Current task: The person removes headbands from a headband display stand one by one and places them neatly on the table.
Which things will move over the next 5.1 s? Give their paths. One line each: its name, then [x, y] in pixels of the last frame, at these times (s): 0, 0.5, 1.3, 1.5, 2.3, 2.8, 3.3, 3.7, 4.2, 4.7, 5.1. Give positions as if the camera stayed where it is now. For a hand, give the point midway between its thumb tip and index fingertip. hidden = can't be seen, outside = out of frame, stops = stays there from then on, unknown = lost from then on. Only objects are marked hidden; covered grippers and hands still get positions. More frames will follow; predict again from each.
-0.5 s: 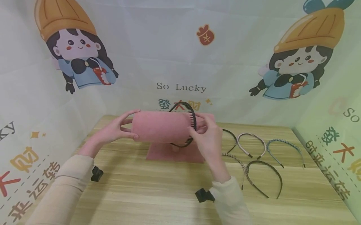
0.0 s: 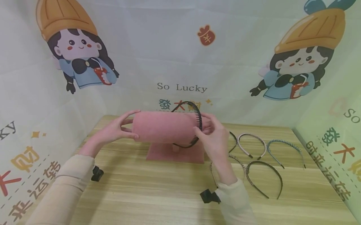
black toothed headband: [198, 116] [202, 115] [204, 115] [204, 115] [209, 113] [213, 112] [215, 113] [219, 116] [232, 117] [260, 120] [281, 126]
right hand: [191, 120] [194, 119] [197, 119] [198, 119] [202, 118] [206, 117] [211, 119] [217, 120] [230, 119] [252, 119] [271, 124]

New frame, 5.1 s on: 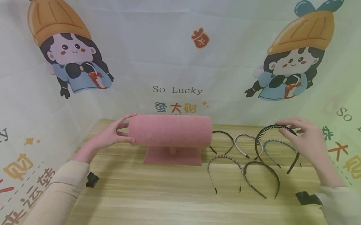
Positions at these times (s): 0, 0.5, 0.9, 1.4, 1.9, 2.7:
black toothed headband: [276, 126] [294, 137] [295, 152] [295, 164] [293, 168] [289, 165]
right hand: [266, 125] [281, 135] [281, 149] [281, 161] [281, 164] [277, 162]

